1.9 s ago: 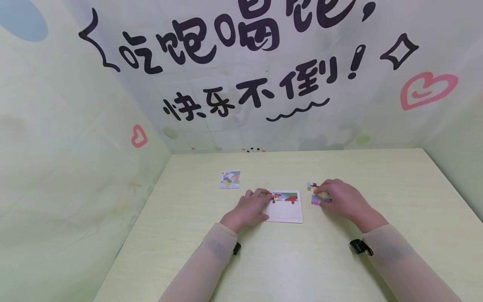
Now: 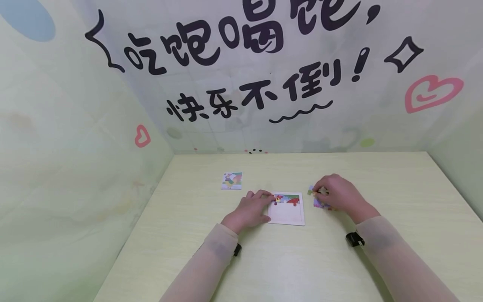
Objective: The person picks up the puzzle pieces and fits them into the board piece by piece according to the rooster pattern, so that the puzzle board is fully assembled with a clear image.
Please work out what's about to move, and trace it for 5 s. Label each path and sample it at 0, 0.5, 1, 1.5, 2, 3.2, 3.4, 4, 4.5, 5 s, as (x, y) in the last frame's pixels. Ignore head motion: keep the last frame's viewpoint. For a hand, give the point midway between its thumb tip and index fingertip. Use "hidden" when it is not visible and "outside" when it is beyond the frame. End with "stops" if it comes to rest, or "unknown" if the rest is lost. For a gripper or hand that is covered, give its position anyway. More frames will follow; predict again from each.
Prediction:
puzzle piece with rooster chest: (313, 190) (307, 193) (304, 196) (299, 199) (295, 202) (285, 210) (282, 210) (277, 207) stops
right hand: (317, 196) (312, 199) (309, 201) (304, 205) (300, 208) (288, 214) (285, 214) (280, 211) stops

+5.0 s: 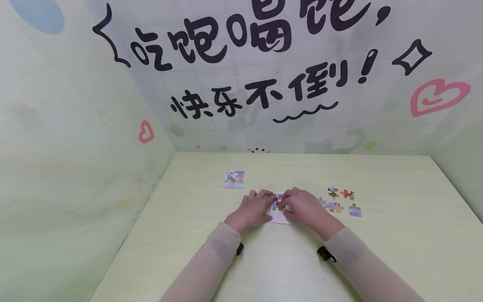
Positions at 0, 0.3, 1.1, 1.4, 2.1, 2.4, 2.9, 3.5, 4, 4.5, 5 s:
right hand: (284, 212) (291, 213) (313, 205) (322, 205) (333, 201) (337, 198) (337, 197) (337, 197) (336, 197) stops

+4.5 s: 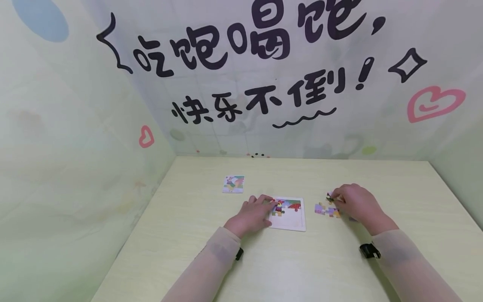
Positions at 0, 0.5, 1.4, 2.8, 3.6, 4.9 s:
puzzle piece with green rooster wing: (331, 197) (327, 196) (308, 201) (288, 211) stops
right hand: (335, 202) (332, 202) (314, 209) (293, 215) (291, 216) (313, 210)

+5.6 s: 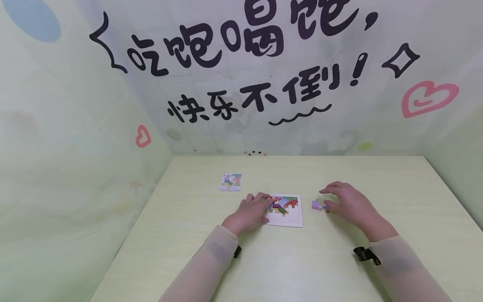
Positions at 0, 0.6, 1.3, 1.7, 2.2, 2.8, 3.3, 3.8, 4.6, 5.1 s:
puzzle piece with red tail feathers: (344, 195) (344, 195) (343, 195) (343, 196) (342, 195) (343, 195) (343, 195) (339, 196) (318, 201) (305, 203)
right hand: (325, 200) (340, 198) (346, 199) (347, 199) (348, 201) (350, 199) (345, 202) (343, 200) (323, 207) (311, 209)

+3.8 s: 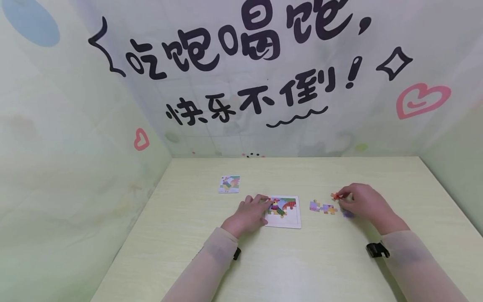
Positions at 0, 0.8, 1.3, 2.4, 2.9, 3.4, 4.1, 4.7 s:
puzzle piece with red tail feathers: (337, 196) (315, 201) (303, 204) (291, 209) stops
right hand: (341, 201) (321, 208) (308, 210) (294, 216) stops

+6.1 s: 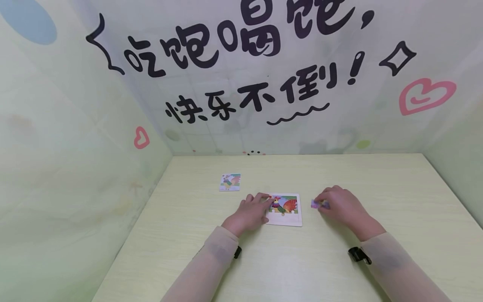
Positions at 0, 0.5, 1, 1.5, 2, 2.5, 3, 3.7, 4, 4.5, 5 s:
purple corner puzzle piece: (316, 204) (314, 205) (306, 206) (297, 209) (287, 213) (278, 216) (274, 216) stops
right hand: (320, 208) (316, 208) (310, 210) (301, 214) (290, 219) (282, 219) stops

